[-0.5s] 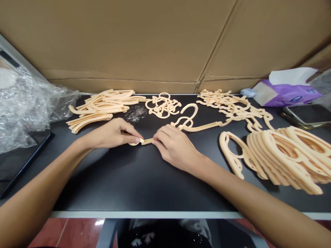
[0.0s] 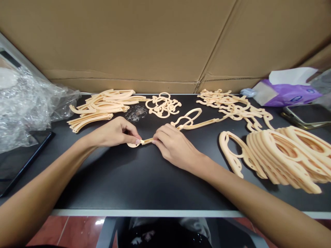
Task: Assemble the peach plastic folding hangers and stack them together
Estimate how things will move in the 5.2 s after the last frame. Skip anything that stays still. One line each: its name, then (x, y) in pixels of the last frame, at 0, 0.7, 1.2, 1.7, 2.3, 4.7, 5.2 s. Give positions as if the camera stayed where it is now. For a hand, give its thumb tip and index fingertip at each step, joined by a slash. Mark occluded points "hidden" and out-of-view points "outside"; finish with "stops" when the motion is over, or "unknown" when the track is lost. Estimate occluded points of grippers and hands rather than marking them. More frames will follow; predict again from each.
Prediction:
peach plastic folding hanger: (180, 127) (180, 127) (180, 126) (178, 126) (179, 126) (165, 88) (169, 88)
right hand: (153, 139)/(155, 144) (153, 140)/(154, 145) (153, 140)/(154, 145) (152, 141)/(153, 145) (153, 139)/(153, 144) (188, 95)/(185, 109) (188, 95)/(187, 109)

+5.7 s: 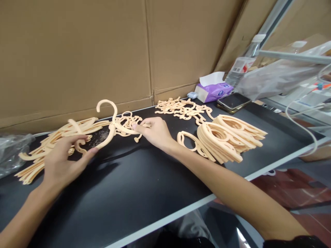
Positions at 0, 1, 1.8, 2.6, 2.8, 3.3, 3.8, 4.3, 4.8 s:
peach plastic folding hanger: (112, 128) (120, 138) (122, 158) (123, 163) (124, 164) (127, 162) (129, 164) (129, 165) (129, 167)
small peach plastic hanger clip: (80, 145) hidden hidden hidden hidden (134, 169) (129, 175) (125, 178) (125, 178)
left hand: (93, 146)/(85, 136) (98, 150)/(103, 146) (106, 155)/(112, 147) (125, 174)/(122, 151) (120, 174)/(124, 153) (116, 163)/(119, 148) (115, 159)/(115, 164) (113, 160)/(115, 163) (114, 188)/(116, 163)
right hand: (134, 126)/(138, 132) (139, 134)/(138, 138) (134, 147)/(131, 147) (134, 153)/(130, 155) (135, 147)/(133, 151) (137, 151)/(132, 152) (139, 159)/(131, 159) (138, 155)/(134, 157) (147, 179)/(145, 157)

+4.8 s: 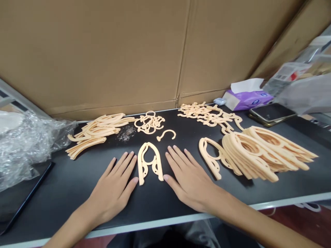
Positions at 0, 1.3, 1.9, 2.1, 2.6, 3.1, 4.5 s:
peach plastic folding hanger: (150, 161) (150, 161) (160, 172) (160, 168) (176, 171) (210, 152) (212, 153)
peach plastic hanger hook: (167, 133) (167, 133) (167, 133) (167, 133) (167, 133) (167, 133) (158, 141)
left hand: (135, 177)/(139, 155) (135, 180)/(139, 158) (136, 185)/(148, 170) (136, 185)/(148, 171) (135, 184)/(147, 171) (135, 184)/(147, 170) (135, 183)/(144, 168)
right hand: (166, 175)/(164, 155) (165, 176)/(165, 155) (165, 175)/(163, 156) (156, 190)/(159, 161) (183, 187)/(176, 169) (212, 161)/(209, 150) (160, 145)/(157, 143)

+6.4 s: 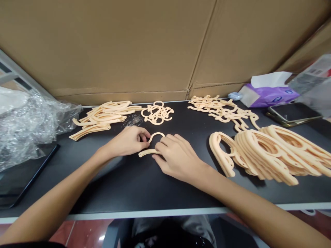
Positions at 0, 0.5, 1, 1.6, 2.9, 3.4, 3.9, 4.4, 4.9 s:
peach plastic hanger hook: (155, 135) (146, 127) (141, 126) (146, 134) (145, 139) (146, 139) (148, 139) stops
peach plastic hanger arm: (153, 152) (157, 141) (160, 139) (174, 132) (170, 136) stops
left hand: (148, 144)/(151, 141) (144, 140)/(143, 140) (149, 140)/(148, 137) (152, 144)/(152, 142) (150, 148)/(152, 145) (150, 149)/(153, 146) (151, 149)/(153, 146) (152, 149)/(152, 147) (151, 152)/(153, 150)
right hand: (155, 153)/(157, 153) (161, 143)/(155, 141) (163, 140)/(153, 131) (161, 134)/(161, 130) (161, 144)/(158, 144) (160, 144)/(158, 144) stops

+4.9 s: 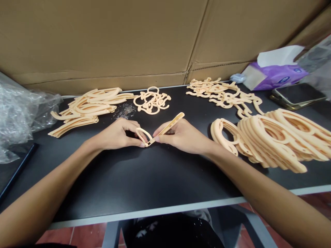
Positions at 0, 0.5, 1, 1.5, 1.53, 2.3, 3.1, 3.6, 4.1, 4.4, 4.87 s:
peach plastic hanger hook: (143, 134) (145, 130) (144, 131) (139, 136) (138, 136) (140, 130) (140, 128) (140, 127) (137, 126) (136, 121) (141, 116)
peach plastic hanger arm: (168, 127) (166, 128) (167, 126) (166, 127) (166, 127) (166, 126) (167, 125) (166, 124) (169, 135) (161, 140) (167, 132)
left hand: (147, 147)/(149, 144) (148, 144)/(145, 143) (148, 144)/(147, 141) (145, 143)/(142, 142) (145, 144)/(142, 142) (149, 142)/(142, 141) (149, 140)/(144, 140) (149, 140)/(144, 139) (149, 141)/(141, 139) (150, 140)/(141, 136) (104, 104)/(103, 108)
right hand: (157, 139)/(153, 139) (157, 139)/(153, 141) (157, 138)/(153, 140) (157, 139)/(154, 140) (157, 139)/(154, 140) (158, 139)/(155, 140) (157, 137)/(154, 139) (156, 137)/(153, 140) (169, 109)/(171, 107) (160, 124)/(159, 126) (156, 132)/(158, 135)

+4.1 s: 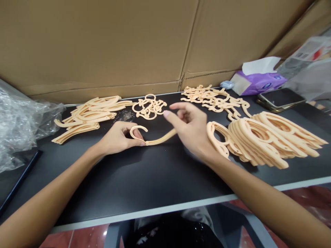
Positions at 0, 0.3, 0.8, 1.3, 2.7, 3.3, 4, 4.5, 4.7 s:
peach plastic hanger hook: (137, 131) (135, 126) (140, 122) (139, 121) (147, 115) (147, 120) (151, 118) (148, 118) (148, 118)
peach plastic hanger arm: (165, 138) (158, 143) (164, 136) (164, 137) (174, 131) (175, 134) (171, 134) (168, 133) (168, 133)
peach plastic hanger arm: hidden hidden hidden (87, 127) (136, 150) (137, 141) (140, 139) stops
left hand: (148, 144)/(140, 143) (148, 143)/(140, 140) (106, 111)/(105, 115) (91, 127)/(97, 123) (143, 138)/(146, 137) (146, 141)/(142, 143) (147, 140)/(150, 140) stops
right hand: (165, 114)/(167, 113) (157, 129)/(156, 130) (154, 136)/(155, 138) (154, 136)/(156, 139) (158, 129)/(155, 131) (156, 132)/(154, 133) (155, 134)/(154, 138) (157, 133)/(147, 130) (157, 133)/(146, 130)

